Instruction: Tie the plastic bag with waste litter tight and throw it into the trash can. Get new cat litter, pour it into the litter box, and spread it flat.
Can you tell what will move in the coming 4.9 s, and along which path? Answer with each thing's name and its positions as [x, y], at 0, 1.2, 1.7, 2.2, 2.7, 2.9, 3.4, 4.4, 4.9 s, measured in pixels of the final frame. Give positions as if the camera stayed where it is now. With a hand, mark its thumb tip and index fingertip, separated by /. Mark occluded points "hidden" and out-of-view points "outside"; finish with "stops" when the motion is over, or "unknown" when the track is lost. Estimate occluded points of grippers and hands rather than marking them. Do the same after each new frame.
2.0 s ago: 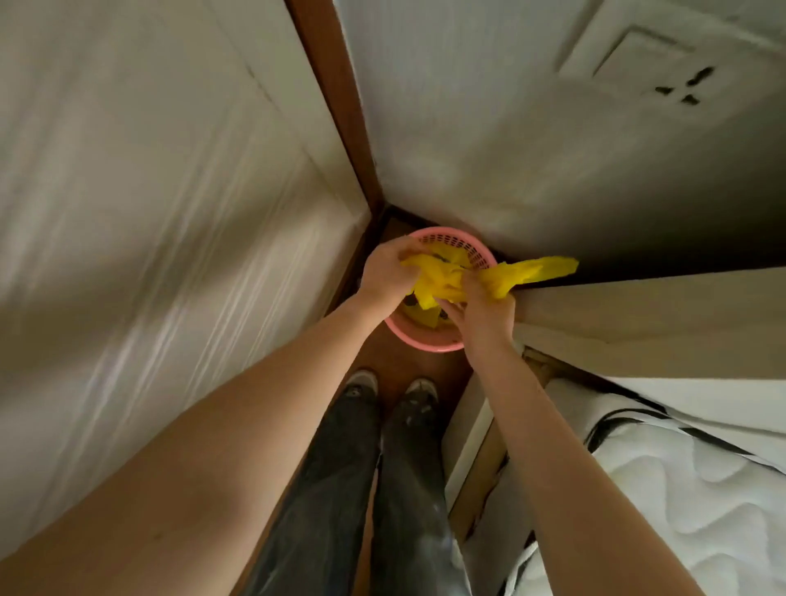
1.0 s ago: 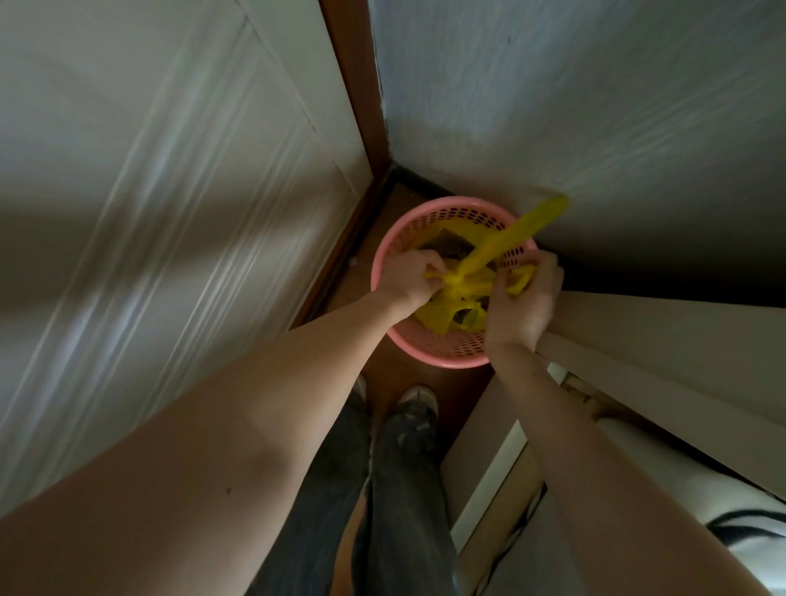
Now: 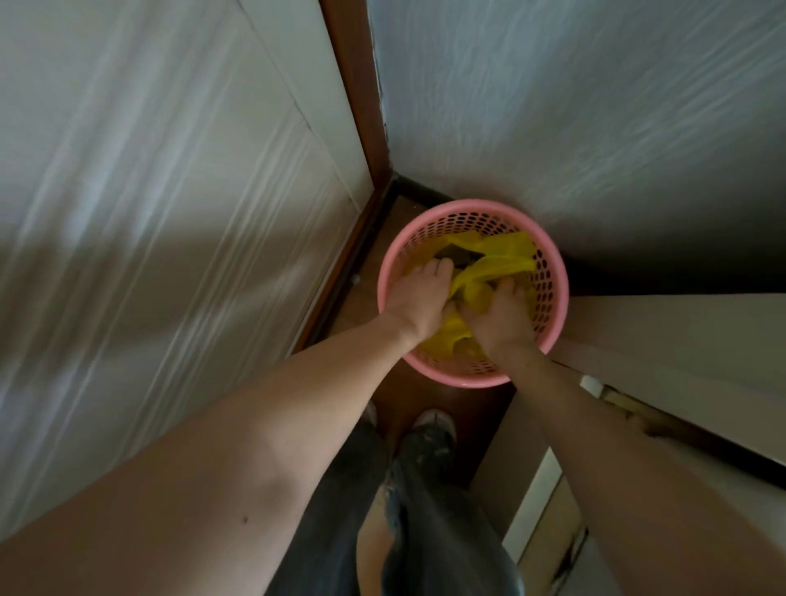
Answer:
yellow plastic bag: [470, 289] [469, 310] [469, 310] [469, 310] [469, 310] [469, 310] hidden hidden hidden

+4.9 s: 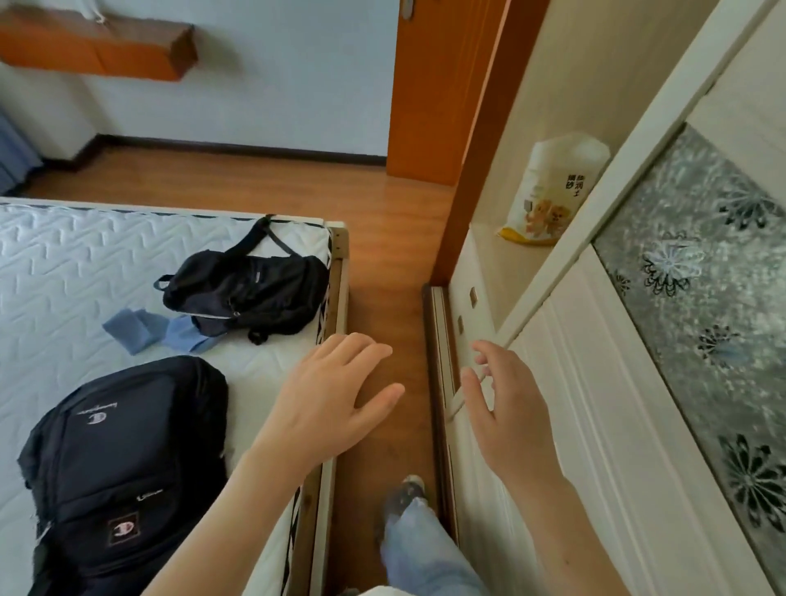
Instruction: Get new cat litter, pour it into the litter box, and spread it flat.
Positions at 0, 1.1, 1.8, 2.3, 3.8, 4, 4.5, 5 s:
cream and yellow cat litter bag: [553, 193] [553, 193] [553, 193] [553, 186] [512, 234] [505, 235] [507, 239] [507, 250]
left hand: [399, 381]/[393, 351] [471, 150]/[468, 152] [518, 119]/[520, 121] [550, 139]/[549, 126] [495, 167]/[495, 173] [495, 163]/[493, 169] [502, 188]/[515, 177] [499, 197]/[510, 193]
right hand: [466, 368]/[466, 344] [490, 171]/[496, 171] [534, 133]/[538, 134] [558, 131]/[564, 126] [547, 194]/[546, 201] [542, 188]/[543, 196] [534, 190]/[533, 193] [518, 217]/[525, 202]

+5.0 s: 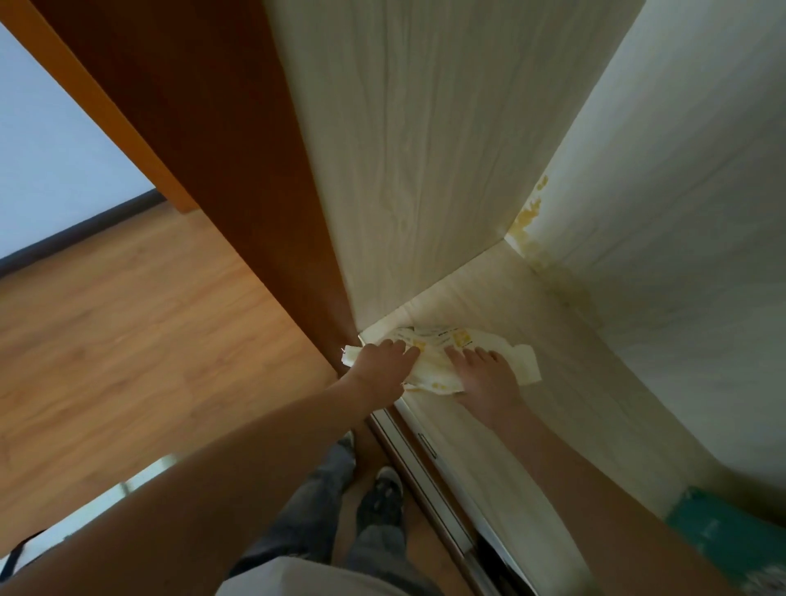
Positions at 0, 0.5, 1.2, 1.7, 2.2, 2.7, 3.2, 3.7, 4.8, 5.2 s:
cream and yellow cat litter bag: [437, 360] [436, 362] [360, 416] [206, 398] [45, 359] outside outside outside outside hidden
left hand: [403, 379]/[414, 346] [391, 373]/[411, 356] [266, 416]/[285, 406] outside outside outside outside outside unknown
right hand: [454, 391]/[447, 345] [474, 414]/[460, 378] [379, 416]/[371, 393] [123, 364]/[114, 355] outside outside outside outside unknown

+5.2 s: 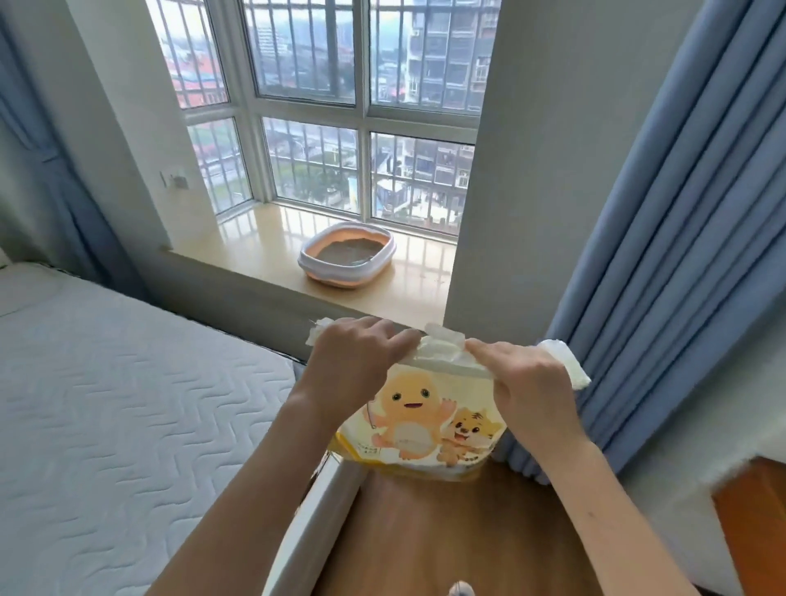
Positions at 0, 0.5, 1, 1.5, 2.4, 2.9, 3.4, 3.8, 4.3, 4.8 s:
cream and yellow cat litter bag: [424, 408] [433, 294] [385, 246] [353, 216] [257, 196] [246, 200] [261, 203] [261, 205] [255, 189] [253, 188]
left hand: [357, 363]/[398, 357] [385, 275]/[407, 266] [351, 238]/[363, 232] [331, 208]/[336, 202] [227, 191]/[241, 191] [219, 195]/[233, 197] [234, 199]/[250, 203] [254, 197]/[263, 200] [259, 180]/[258, 181] [259, 180]/[259, 179]
right hand: [508, 367]/[474, 341] [471, 251]/[448, 252] [416, 230]/[397, 223] [376, 206]/[361, 198] [281, 186]/[265, 186] [271, 194]/[259, 194] [280, 205]/[273, 204] [278, 200]/[276, 200] [278, 180]/[274, 181] [267, 182]/[268, 177]

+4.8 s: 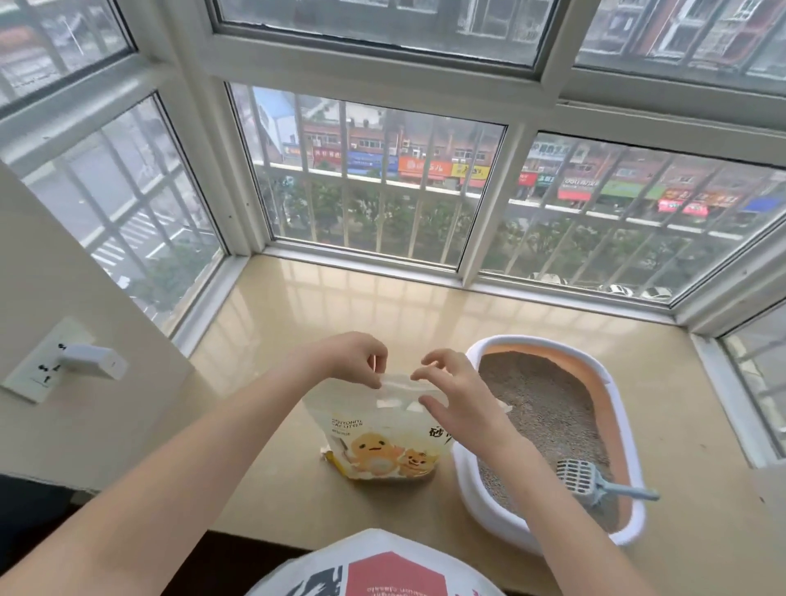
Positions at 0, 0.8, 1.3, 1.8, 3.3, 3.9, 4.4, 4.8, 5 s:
cream and yellow cat litter bag: [383, 429] [391, 434] [390, 424] [395, 409] [402, 415] [499, 426] [498, 431] [490, 428] [494, 425]
left hand: [379, 381]/[378, 377] [387, 374]/[380, 373] [386, 349]/[376, 352] [379, 317]/[375, 322] [366, 398]/[372, 402] [471, 389]/[474, 393] [452, 416]/[452, 404] [403, 435]/[407, 416] [405, 422]/[408, 431]
right hand: [422, 401]/[416, 381] [423, 406]/[424, 382] [441, 385]/[445, 380] [473, 410]/[473, 409] [412, 351]/[412, 363] [564, 380]/[568, 388] [497, 397]/[500, 400] [504, 393]/[508, 401] [521, 391]/[525, 402]

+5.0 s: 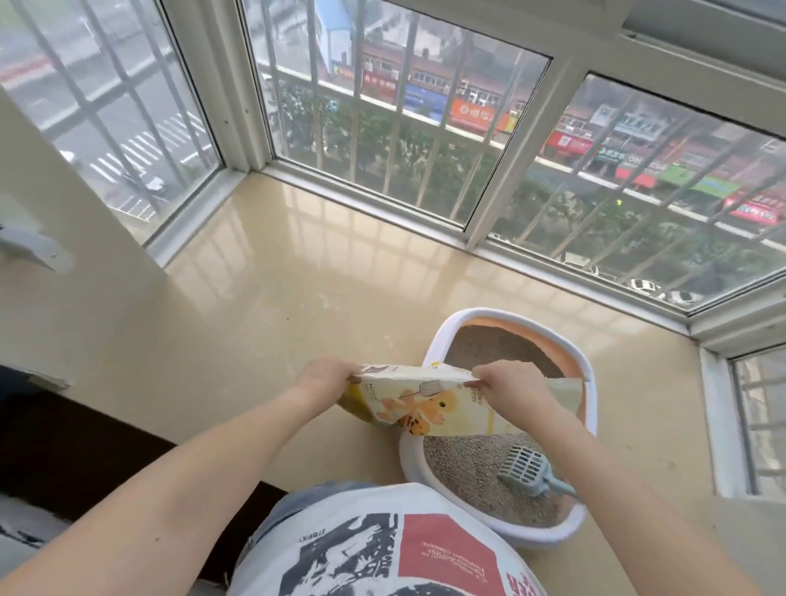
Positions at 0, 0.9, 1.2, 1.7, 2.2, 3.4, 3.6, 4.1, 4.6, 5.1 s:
cream and yellow cat litter bag: [442, 402] [476, 385] [485, 385] [498, 376] [493, 371] [481, 376] [477, 374] [456, 373] [448, 378] [442, 386]
left hand: [352, 378]/[354, 387] [417, 326]/[416, 334] [433, 323]/[432, 332] [463, 308]/[467, 321] [460, 306]/[463, 318] [441, 310]/[438, 318] [409, 311]/[409, 316] [360, 334]/[352, 340] [342, 349]/[343, 355] [452, 355]/[449, 360]
right hand: [479, 373]/[481, 385] [537, 374]/[531, 383] [545, 375]/[551, 395] [561, 374]/[573, 395] [556, 374]/[556, 387] [555, 380]/[560, 395] [554, 364]/[564, 384] [522, 342]/[530, 351] [506, 348]/[514, 359] [462, 332]/[479, 338]

